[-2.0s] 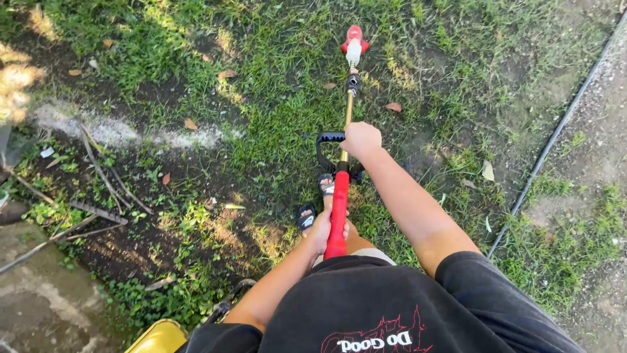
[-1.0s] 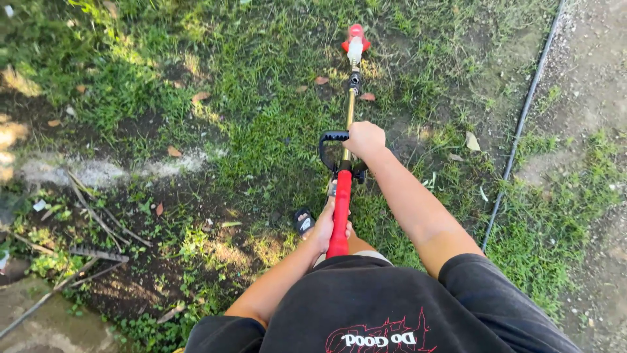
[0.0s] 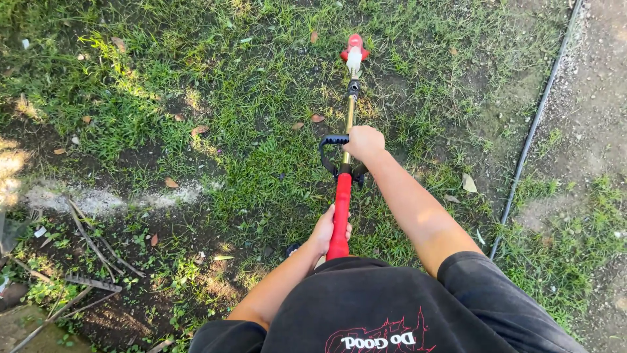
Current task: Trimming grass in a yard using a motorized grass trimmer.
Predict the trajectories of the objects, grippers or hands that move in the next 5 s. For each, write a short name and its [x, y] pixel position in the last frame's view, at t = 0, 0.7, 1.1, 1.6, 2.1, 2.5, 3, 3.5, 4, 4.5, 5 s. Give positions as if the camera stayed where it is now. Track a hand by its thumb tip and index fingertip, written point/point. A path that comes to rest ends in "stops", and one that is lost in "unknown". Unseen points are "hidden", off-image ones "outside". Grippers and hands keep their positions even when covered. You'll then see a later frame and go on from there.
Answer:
red and gold grass trimmer: [348, 152] [324, 142] [298, 144] [315, 139] [339, 148] [319, 143] [287, 138] [307, 135] [307, 128] [269, 134] [263, 140]
left hand: [332, 204]/[348, 216] [314, 197]/[332, 206] [298, 199]/[316, 207] [307, 194]/[323, 204] [317, 200]/[332, 213] [306, 196]/[322, 208] [286, 195]/[302, 202] [294, 188]/[310, 199] [294, 183]/[310, 195] [270, 190]/[287, 197] [266, 198]/[285, 205]
right hand: [347, 149]/[352, 144] [322, 138]/[325, 132] [297, 141]/[301, 135] [313, 137]/[318, 130] [336, 144]/[343, 140] [312, 139]/[323, 133] [286, 134]/[290, 130] [303, 131]/[309, 125] [302, 124]/[309, 118] [265, 130]/[270, 124] [262, 139]/[267, 132]

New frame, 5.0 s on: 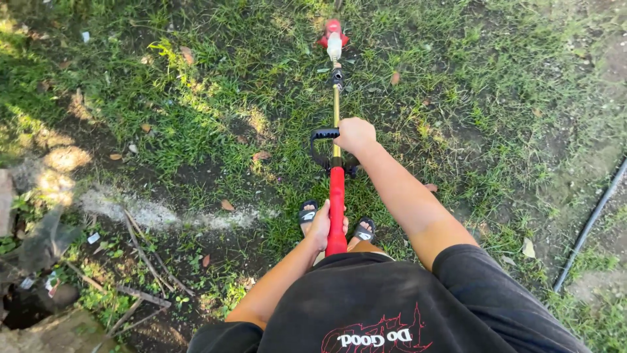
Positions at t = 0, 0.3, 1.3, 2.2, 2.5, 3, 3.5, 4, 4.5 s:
red and gold grass trimmer: [337, 143] [358, 144] [395, 129] [440, 141] [431, 142] [410, 161] [410, 185] [438, 199] [453, 173]
left hand: [326, 199]/[343, 209] [337, 199]/[352, 211] [348, 167]/[356, 185] [395, 180]/[404, 198] [385, 184]/[395, 203] [363, 207]/[375, 226] [363, 235]/[376, 254] [386, 242]/[397, 263] [401, 211]/[409, 232]
right hand: [337, 142]/[342, 136] [358, 142]/[364, 138] [395, 123]/[403, 124] [444, 133]/[450, 134] [432, 135]/[440, 136] [410, 156]/[416, 156] [415, 183]/[419, 180] [440, 195]/[448, 193] [455, 168]/[463, 168]

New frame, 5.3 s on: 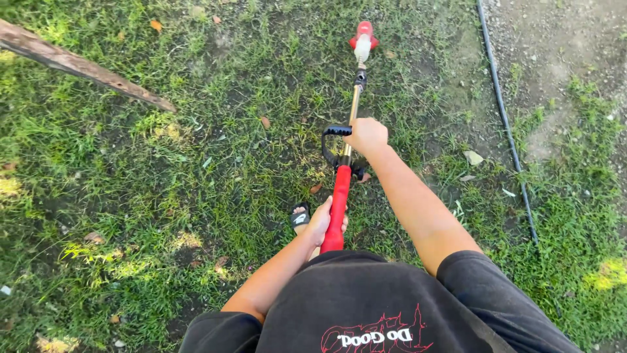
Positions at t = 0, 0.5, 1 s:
red and gold grass trimmer: [349, 143] [336, 125] [368, 132]
left hand: [330, 195]/[345, 209] [322, 182]/[339, 192] [346, 182]/[360, 196]
right hand: [345, 139]/[354, 134] [335, 121]/[341, 117] [366, 129]/[372, 124]

